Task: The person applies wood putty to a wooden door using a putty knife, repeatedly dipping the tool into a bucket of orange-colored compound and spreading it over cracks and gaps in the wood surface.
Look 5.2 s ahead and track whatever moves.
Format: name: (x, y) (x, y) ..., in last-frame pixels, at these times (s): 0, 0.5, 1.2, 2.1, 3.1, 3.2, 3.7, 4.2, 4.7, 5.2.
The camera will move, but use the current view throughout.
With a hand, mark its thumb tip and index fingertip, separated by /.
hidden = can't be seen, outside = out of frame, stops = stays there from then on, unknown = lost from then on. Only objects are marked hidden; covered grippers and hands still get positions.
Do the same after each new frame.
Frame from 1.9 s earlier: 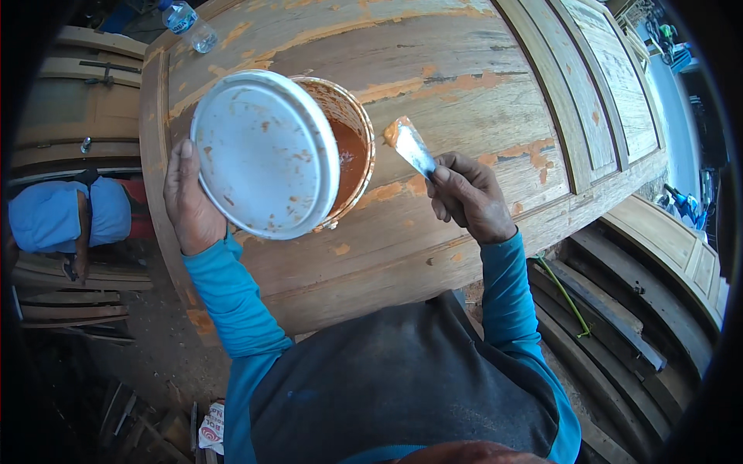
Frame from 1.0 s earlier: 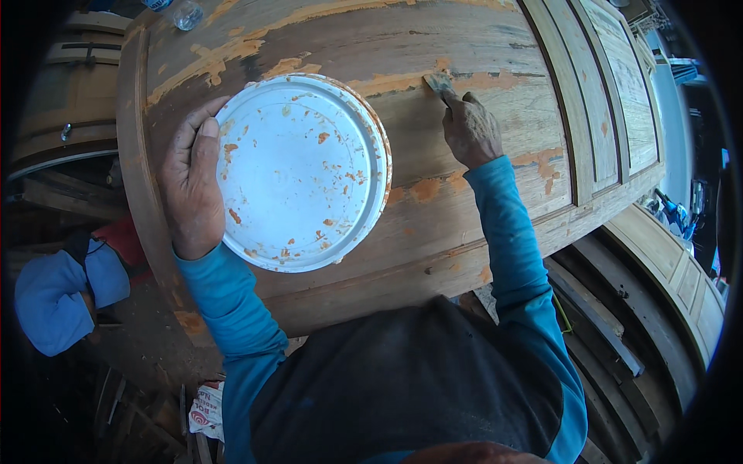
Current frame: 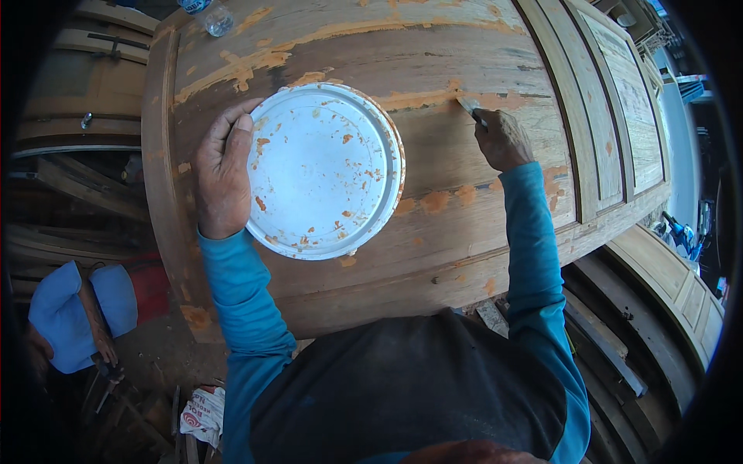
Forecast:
white plastic bucket lid: (320, 171) (323, 174) (323, 174) (323, 177) (188, 455) (188, 455) (188, 455) (300, 212) (302, 221) (321, 167)
metal putty knife: (471, 110) (449, 104) (478, 114) (490, 100) (513, 145) (517, 157) (521, 164) (522, 166) (523, 164) (511, 158)
left hand: (242, 120)/(259, 105) (241, 120)/(258, 105) (239, 119)/(253, 106) (240, 117)/(254, 107) (277, 76)/(203, 39) (552, 239)/(617, 100) (500, 172)/(507, 73) (349, 122)/(298, 71) (346, 129)/(294, 78) (324, 125)/(278, 81)
right hand: (478, 123)/(475, 114) (473, 114)/(458, 104) (481, 120)/(471, 109) (495, 115)/(491, 109) (508, 155)/(507, 133) (513, 157)/(520, 139) (515, 161)/(524, 146) (515, 161)/(521, 147) (514, 162)/(522, 149) (503, 164)/(513, 150)

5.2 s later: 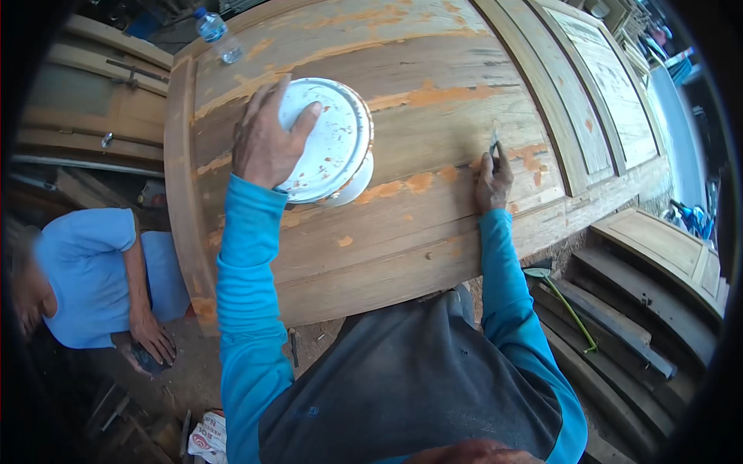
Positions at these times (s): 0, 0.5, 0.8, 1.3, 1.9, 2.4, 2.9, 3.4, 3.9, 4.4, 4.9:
white plastic bucket lid: (316, 140) (300, 141) (283, 148) (310, 134) (306, 138) (298, 138) (265, 176) (266, 183) (272, 179) (277, 171) (278, 170)
metal putty knife: (495, 148) (486, 147) (488, 149) (516, 136) (501, 139) (500, 140) (523, 123) (480, 90) (482, 95) (475, 90) (465, 95)
white bucket of orange putty: (338, 165) (337, 155) (322, 163) (335, 161) stops
left hand: (318, 109)/(284, 81) (307, 98)/(278, 80) (284, 108)/(260, 95) (303, 97)/(274, 89) (295, 93)/(265, 87) (274, 86)/(254, 105) (257, 93)/(249, 109) (253, 97)/(249, 113) (253, 98)/(244, 110) (262, 89)/(247, 108) (260, 93)/(245, 110)
right hand: (487, 154)/(496, 141) (480, 161)/(487, 145) (487, 165)/(483, 151) (518, 142)/(510, 134) (498, 146)/(494, 136) (500, 150)/(497, 134) (525, 134)/(519, 124) (492, 104)/(485, 93) (489, 103)/(484, 97) (487, 102)/(479, 97) (473, 100)/(469, 95)

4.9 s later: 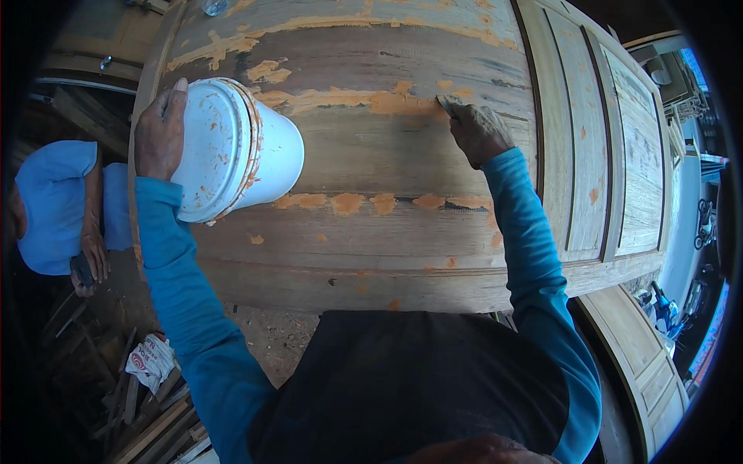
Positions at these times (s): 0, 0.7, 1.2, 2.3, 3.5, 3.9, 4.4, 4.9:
white plastic bucket lid: (212, 151) (209, 150) (216, 144) (244, 122) (224, 110) (238, 109) (241, 123) (222, 148)
metal putty knife: (449, 107) (460, 109) (491, 111) (535, 273) (470, 334) (504, 308) (452, 312) (491, 246)
left hand: (184, 83)/(182, 90) (182, 83)/(182, 90) (188, 76)/(189, 85) (229, 66)/(235, 68) (225, 56)/(222, 40) (235, 53)/(230, 39) (233, 67)/(227, 52) (218, 87)/(218, 79)
right hand: (456, 117)/(456, 108) (467, 127)/(465, 121) (493, 127)/(494, 122) (531, 273)/(541, 258) (459, 340)/(472, 333) (503, 323)/(506, 322) (462, 327)/(464, 323) (504, 267)/(492, 257)

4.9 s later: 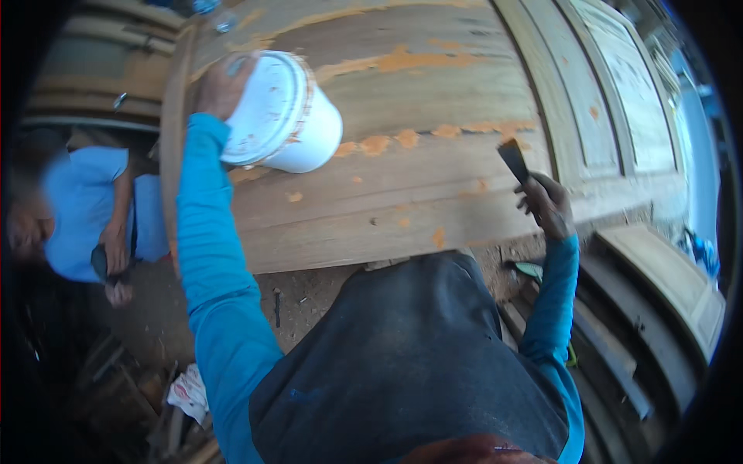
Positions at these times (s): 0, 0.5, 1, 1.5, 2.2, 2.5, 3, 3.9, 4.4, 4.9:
white plastic bucket lid: (262, 108) (279, 100) (252, 117) (249, 121) (260, 116) (277, 105) (276, 96) (294, 89) (198, 183) (252, 234)
metal putty knife: (518, 167) (511, 127) (520, 100) (496, 71) (485, 67) (498, 73) (505, 98) (477, 122) (324, 73) hidden
left hand: (262, 51)/(256, 54) (276, 43)/(260, 58) (247, 48)/(243, 60) (243, 52)/(239, 64) (251, 48)/(244, 59) (269, 40)/(257, 56) (272, 35)/(257, 56) (243, 46)/(241, 50) (150, 204)/(157, 194) (207, 247)/(212, 241)
right hand: (534, 181)/(521, 180) (525, 134)/(512, 137) (529, 111)/(517, 109) (506, 86)/(502, 77) (492, 77)/(489, 74) (505, 83)/(496, 75) (507, 111)/(504, 97) (480, 135)/(474, 119) (343, 86)/(335, 74) (326, 106)/(325, 107)

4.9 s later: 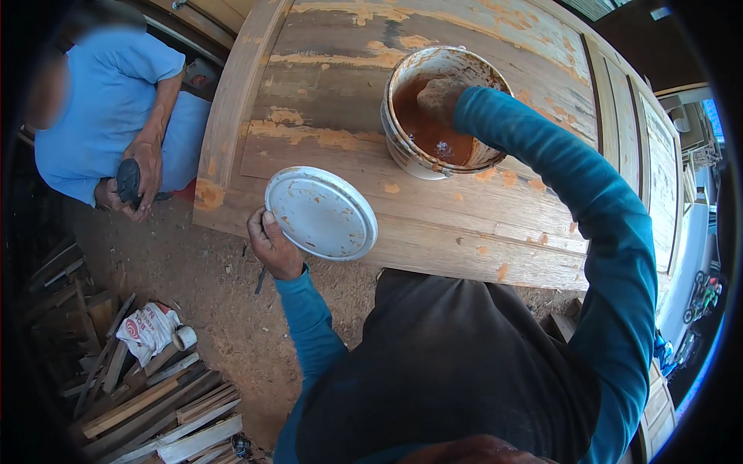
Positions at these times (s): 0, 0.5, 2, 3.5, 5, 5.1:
white plastic bucket lid: (322, 213) (338, 205) (337, 100) (401, 113) stops
metal putty knife: hidden hidden (500, 143) (566, 135) (577, 144) (579, 150)
left hand: (264, 214)/(267, 207) (280, 199)/(285, 190) (295, 81)/(301, 77) (364, 58)/(353, 66) stops
right hand: (438, 112)/(435, 111) (434, 142)/(442, 138) (515, 167)/(505, 173) (568, 150)/(565, 146) (582, 155)/(578, 149) (583, 158)/(578, 152)

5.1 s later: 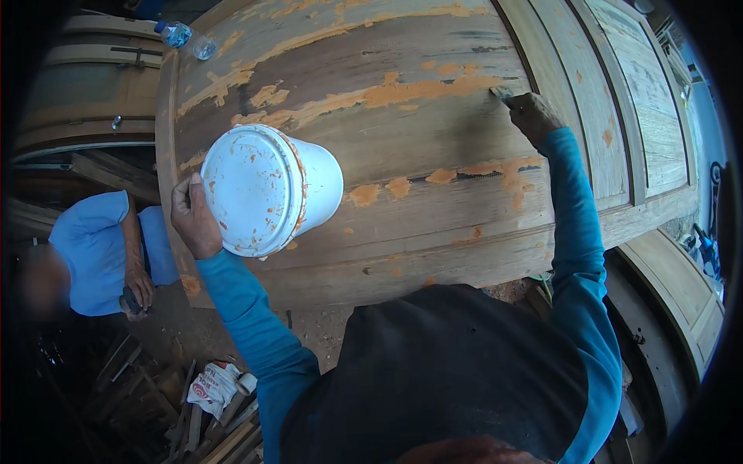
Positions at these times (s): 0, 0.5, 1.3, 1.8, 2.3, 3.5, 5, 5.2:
white plastic bucket lid: (250, 190) (264, 182) (182, 217) (214, 278) (218, 280) (224, 234) (211, 194) (226, 188)
metal putty knife: (504, 97) (518, 105) (387, 119) (326, 164) (292, 194) (293, 182) (309, 194) (373, 178)
left hand: (192, 178)/(198, 179) (208, 171)/(210, 168) (144, 250)/(141, 240) (191, 294)/(185, 289) (191, 297)/(186, 291) (187, 254)/(183, 247) (170, 222)/(174, 211) (182, 211)/(185, 201)
right hand: (512, 106)/(506, 100) (522, 114)/(515, 97) (409, 140)/(395, 119) (303, 166)/(303, 166) (295, 186)/(301, 185) (321, 195)/(325, 190) (331, 215)/(336, 212) (398, 196)/(394, 202)

